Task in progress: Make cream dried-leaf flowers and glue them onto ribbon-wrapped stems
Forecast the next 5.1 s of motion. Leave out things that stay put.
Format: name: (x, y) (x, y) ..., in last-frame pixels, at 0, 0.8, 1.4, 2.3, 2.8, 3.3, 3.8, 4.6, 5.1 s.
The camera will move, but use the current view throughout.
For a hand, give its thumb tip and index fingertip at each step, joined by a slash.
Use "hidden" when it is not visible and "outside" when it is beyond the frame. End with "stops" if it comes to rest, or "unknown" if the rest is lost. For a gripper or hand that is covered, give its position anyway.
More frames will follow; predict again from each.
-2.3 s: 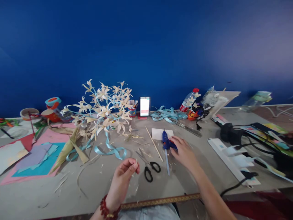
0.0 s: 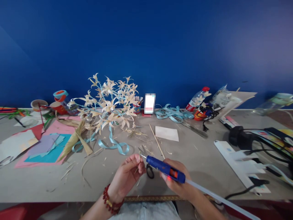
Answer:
blue hot glue gun: (166, 169) (165, 170) (165, 168) (166, 168) (165, 169) (170, 160) (174, 153) (168, 144) (168, 144)
thin stem with dried-leaf flower core: (140, 159) (139, 158) (139, 158) (139, 158) (139, 158) (139, 157) (138, 155) (149, 169) (146, 172)
left hand: (141, 157)/(140, 163) (141, 158)/(139, 162) (141, 158)/(140, 162) (141, 158)/(140, 163) (141, 158)/(139, 163) (140, 157)/(140, 160) (138, 155)/(138, 160) (148, 174)/(146, 179) (149, 173)/(148, 174)

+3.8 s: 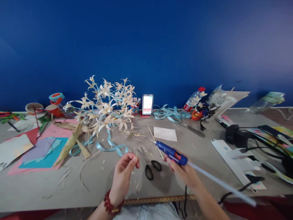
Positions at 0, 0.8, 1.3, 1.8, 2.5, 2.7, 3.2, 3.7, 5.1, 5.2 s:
blue hot glue gun: (172, 153) (166, 145) stops
thin stem with dried-leaf flower core: (136, 157) (147, 171) (145, 174) (144, 168) (140, 151) stops
left hand: (137, 157)/(137, 162) (146, 177)/(144, 181) (148, 175)/(147, 176) (145, 165)/(142, 170) (141, 150)/(139, 155) stops
right hand: (167, 159)/(166, 160) (153, 166)/(147, 164) (149, 169)/(148, 170) (147, 162)/(147, 164) (142, 147)/(143, 150) stops

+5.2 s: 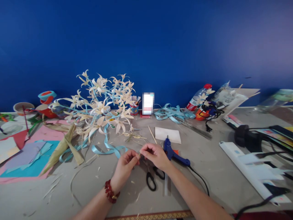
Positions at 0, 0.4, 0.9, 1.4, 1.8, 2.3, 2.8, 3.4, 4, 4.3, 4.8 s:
right hand: (140, 151)/(141, 154) (140, 151)/(141, 154) (140, 151)/(141, 154) (140, 152)/(141, 154) (140, 151)/(141, 154) (140, 151)/(141, 154) (140, 152)/(141, 155) (140, 152)/(141, 154) (142, 151)/(140, 153) (143, 148)/(140, 150) (146, 145)/(145, 146)

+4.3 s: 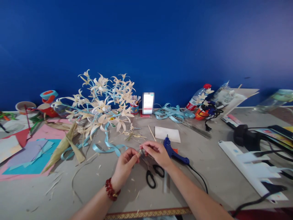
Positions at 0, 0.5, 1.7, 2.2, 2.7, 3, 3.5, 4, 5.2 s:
blue hot glue gun: (170, 150) (170, 150) (170, 150) (170, 152) (185, 139) (167, 162) (153, 162) stops
thin stem with dried-leaf flower core: (139, 152) (139, 152) (131, 148) (134, 150) stops
cream dried-leaf petal: hidden hidden (139, 152) (140, 168) stops
left hand: (139, 153)/(138, 157) (139, 153)/(137, 157) (131, 148)/(130, 153) (133, 150)/(132, 154) stops
right hand: (143, 147)/(140, 148) (146, 143)/(145, 144) (144, 148)/(140, 149) (177, 161)/(172, 149) (181, 144)/(179, 145) (163, 165)/(161, 163) (152, 167)/(153, 166) (151, 166)/(152, 164) (151, 166)/(154, 166)

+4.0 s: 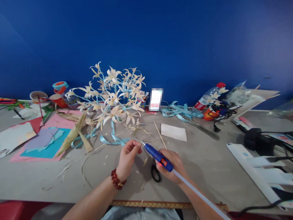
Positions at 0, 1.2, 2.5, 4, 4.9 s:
blue hot glue gun: (158, 158) (158, 158) hidden (178, 142) (178, 142)
cream dried-leaf petal: (146, 161) (146, 161) (146, 161) (149, 145) (146, 145)

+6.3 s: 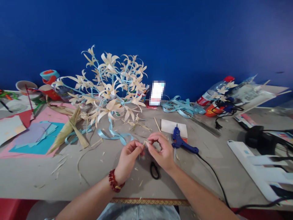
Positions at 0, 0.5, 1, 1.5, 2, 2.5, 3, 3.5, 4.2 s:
blue hot glue gun: (179, 139) (179, 139) (179, 139) (179, 139) (179, 139) (179, 140) (195, 132) (174, 169) (171, 169)
left hand: (144, 145)/(144, 149) (145, 145)/(144, 149) (146, 147)/(146, 153) (148, 150)/(148, 155) (147, 150)/(148, 155) (145, 147)/(145, 152) stops
right hand: (149, 143)/(148, 142) (148, 143)/(147, 144) (151, 144)/(148, 143) (149, 151)/(149, 150) (157, 138)/(153, 136) (188, 147)/(183, 137) (191, 135)/(186, 138) (171, 173)/(168, 167) (167, 170)/(170, 168)

